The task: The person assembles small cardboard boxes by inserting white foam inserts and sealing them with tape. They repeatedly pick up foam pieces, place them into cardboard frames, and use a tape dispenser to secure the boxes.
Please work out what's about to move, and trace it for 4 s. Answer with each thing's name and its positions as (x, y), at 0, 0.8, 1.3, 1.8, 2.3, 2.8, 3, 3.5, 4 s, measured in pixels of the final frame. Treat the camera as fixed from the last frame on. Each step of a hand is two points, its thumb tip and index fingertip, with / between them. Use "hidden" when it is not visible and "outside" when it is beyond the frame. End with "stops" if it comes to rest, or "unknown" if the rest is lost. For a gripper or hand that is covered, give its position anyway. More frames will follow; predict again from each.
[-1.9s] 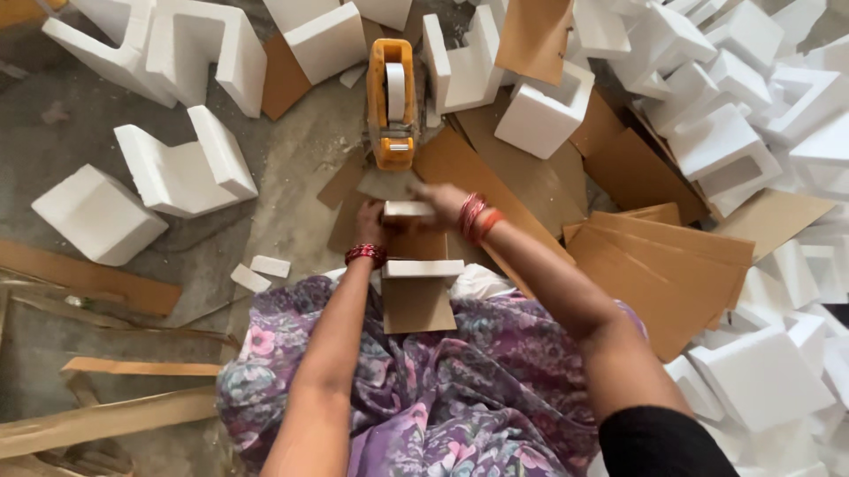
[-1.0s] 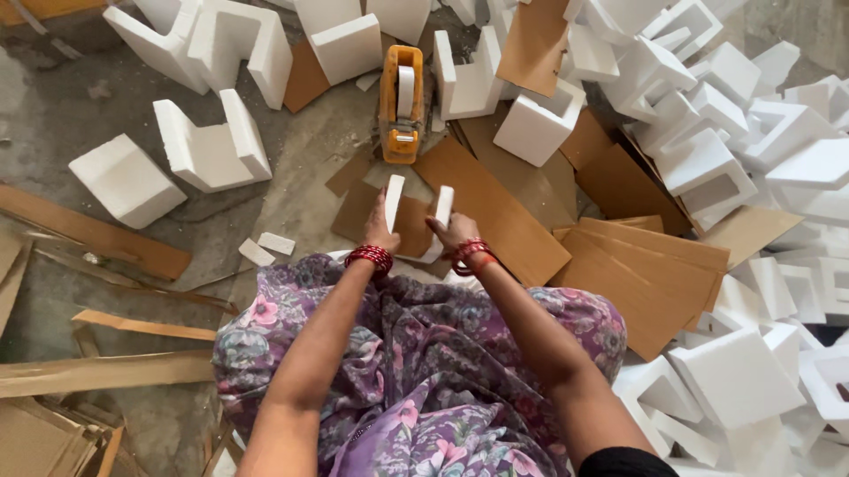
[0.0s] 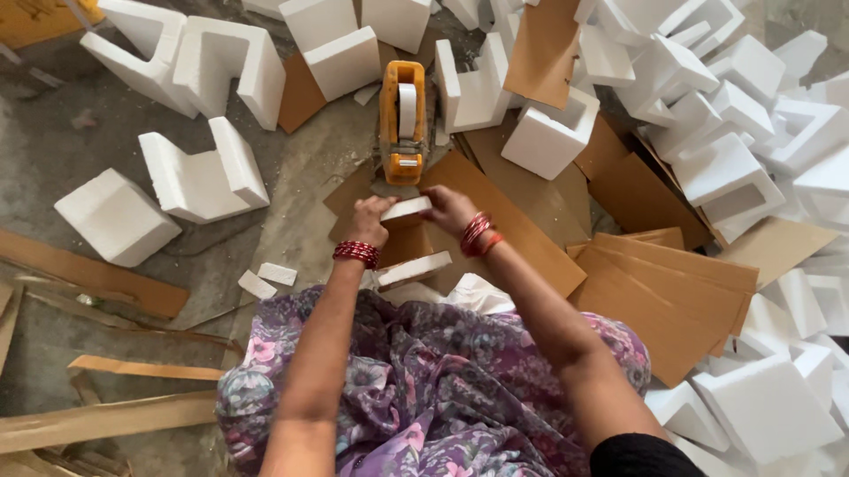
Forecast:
cardboard-lined U-shaped foam piece: (410, 240) (410, 246) (410, 252) (404, 254) (408, 250) (404, 263) (409, 259) (411, 261) (416, 258)
left hand: (375, 221)/(397, 199) (380, 223)/(404, 205) (380, 227)/(402, 212) (372, 227)/(398, 210) (376, 229)/(403, 209) (379, 234)/(403, 219) (380, 231)/(399, 218) (377, 233)/(398, 219) (393, 230)/(401, 212)
right hand: (421, 211)/(421, 190) (429, 245)/(430, 248) (428, 232)/(436, 223) (425, 182)/(421, 183) (421, 167)/(410, 173) (411, 218)/(412, 220) (409, 225)/(405, 220) (421, 240)/(423, 203) (443, 175)/(442, 168)

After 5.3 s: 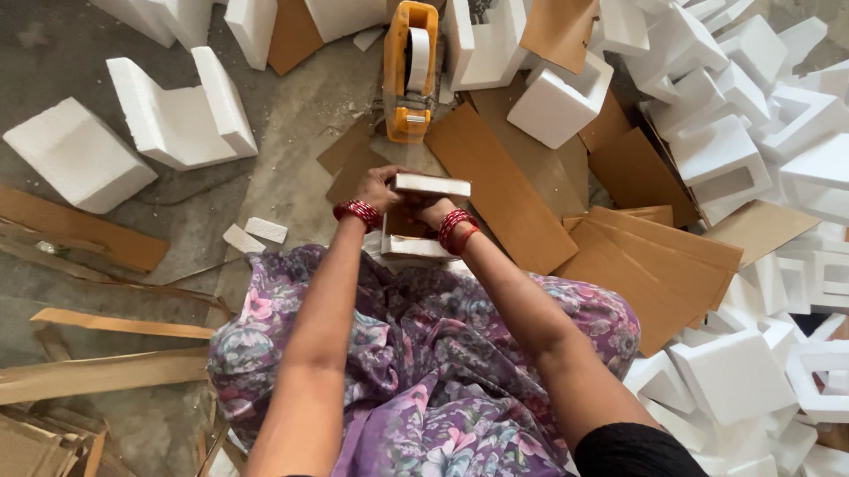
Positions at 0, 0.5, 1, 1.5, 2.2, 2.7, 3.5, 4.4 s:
left hand: (409, 196)/(414, 175) (407, 194)/(406, 177) (403, 188)/(401, 175) (413, 194)/(405, 174) (430, 281)/(450, 267) (442, 358)/(456, 338) (461, 355)/(468, 322) (436, 219)/(414, 164)
right hand: (408, 214)/(405, 207) (427, 121)/(423, 131) (406, 156)/(406, 158) (429, 173)/(431, 167) (440, 185)/(432, 170) (470, 212)/(490, 196) (459, 219)/(481, 207) (453, 230)/(478, 196)

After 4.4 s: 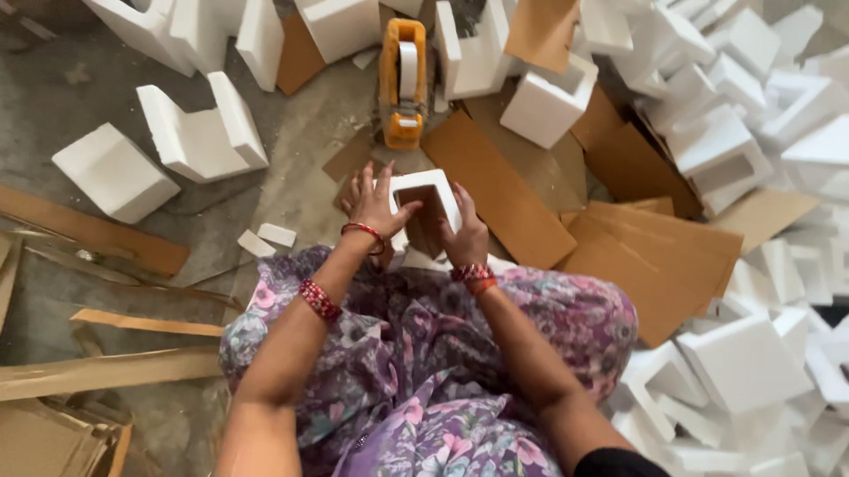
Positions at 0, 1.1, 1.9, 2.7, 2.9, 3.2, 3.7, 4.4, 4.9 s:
cardboard-lined U-shaped foam piece: (422, 212) (420, 198) (428, 202) (425, 211) (422, 216) (422, 256) (425, 258) (422, 211) (420, 233)
left hand: (419, 205)/(394, 155) (399, 184)/(396, 158) (402, 190)/(404, 169) (405, 199)/(403, 173) (404, 201)/(404, 179) (413, 248)/(417, 233) (405, 265)/(410, 256) (392, 205)/(383, 192) (385, 229)/(376, 218)
right hand: (437, 216)/(457, 180) (426, 204)/(422, 201) (402, 217)/(404, 209) (410, 139)/(410, 145) (402, 159)/(406, 162) (415, 217)/(411, 212) (424, 226)/(431, 187) (422, 219)/(408, 203) (412, 245)/(404, 233)

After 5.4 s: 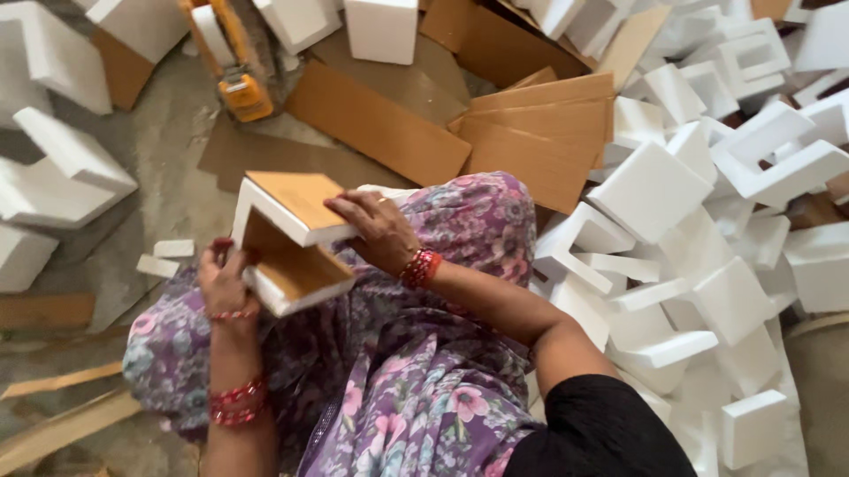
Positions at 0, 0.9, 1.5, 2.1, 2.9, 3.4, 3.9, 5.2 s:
large white foam U-channel: (650, 191) (655, 153) (653, 141) (658, 136) (685, 134) (705, 132) outside (264, 205)
left hand: (244, 249)/(233, 238) (351, 219)/(347, 218) (340, 212)/(332, 217) (310, 221)/(296, 218) (312, 249)/(308, 254) (319, 255)/(312, 264) (323, 263)/(319, 269) (210, 218)/(182, 212)
right hand: (341, 235)/(328, 194) (652, 142)/(713, 98) (635, 149)/(660, 109) (647, 177)/(673, 130) (649, 147)/(678, 92) (659, 159)/(704, 108) outside (375, 168)/(366, 127)

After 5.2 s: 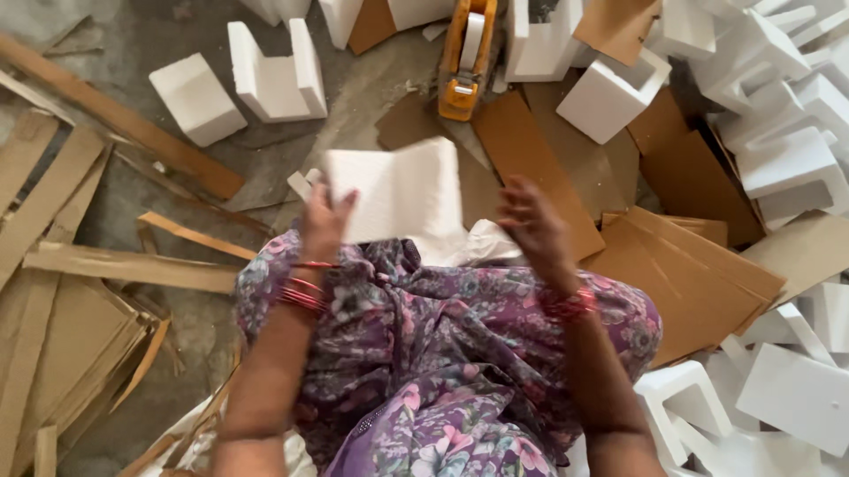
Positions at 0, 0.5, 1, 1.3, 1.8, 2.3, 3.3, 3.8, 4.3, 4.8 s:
small white foam U-channel: (679, 400) (679, 400) (698, 382) outside (549, 208) (508, 180) (446, 169) (444, 160) (411, 169) (401, 168)
dull brown cardboard strip: (431, 133) (431, 133) (431, 133) (431, 133) (433, 173) (427, 201) (393, 198) (392, 184) (402, 196) (411, 184)
left hand: (354, 186)/(334, 168) (318, 140)/(318, 133) (373, 127)/(374, 122) (351, 137)/(354, 128) (410, 202)/(439, 162) (419, 230)/(417, 171) (331, 200)/(323, 197) (338, 179)/(317, 156) (356, 179)/(351, 157) (385, 183)/(360, 142)
right hand: (512, 223)/(526, 185) (715, 390)/(767, 384) (648, 408)/(680, 408) outside (550, 203)/(570, 151) (473, 217)/(495, 170) (422, 190)/(440, 144) (419, 176)/(434, 142) (369, 188)/(397, 154) (364, 201)/(377, 151)

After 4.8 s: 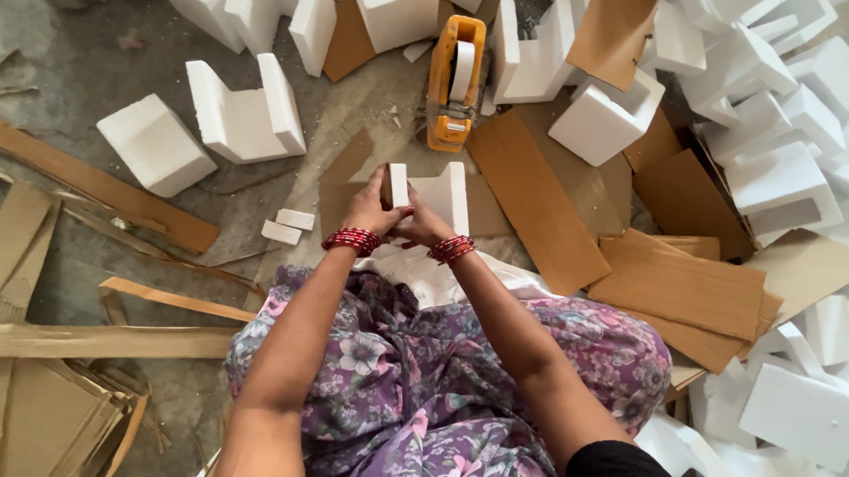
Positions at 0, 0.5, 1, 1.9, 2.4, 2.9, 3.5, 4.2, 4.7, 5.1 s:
small white foam U-channel: (428, 199) (430, 193) (429, 200) (429, 190) (426, 190) (441, 190) (441, 206) (452, 204) (450, 199) (435, 209)
dull brown cardboard strip: (431, 208) (433, 202) (442, 203) (466, 187) (455, 190) (427, 200) (491, 183) stops
long orange-brown cardboard strip: (539, 201) (539, 201) (539, 201) (576, 180) (575, 180) (575, 180) (575, 180) (575, 180) (575, 180) hidden
orange-brown cardboard sheet: (678, 284) (678, 284) (678, 284) (678, 284) (678, 284) (678, 284) (678, 284) (679, 288) (724, 320) (512, 186)
left hand: (407, 209)/(382, 165) (412, 207)/(384, 154) (410, 209)/(382, 156) (413, 198)/(382, 144) (413, 199)/(381, 144) (415, 206)/(391, 171) (417, 246)/(450, 176) (420, 245)/(452, 178) (419, 243)/(448, 175) (417, 252)/(441, 190)
right hand: (386, 228)/(399, 175) (392, 227)/(400, 173) (464, 248)/(457, 246) (501, 211)/(515, 201) (464, 202)/(473, 191) (474, 205)/(484, 167) (461, 187)/(444, 164) (664, 314)/(677, 257) (743, 325)/(757, 317) (542, 209)/(551, 208)

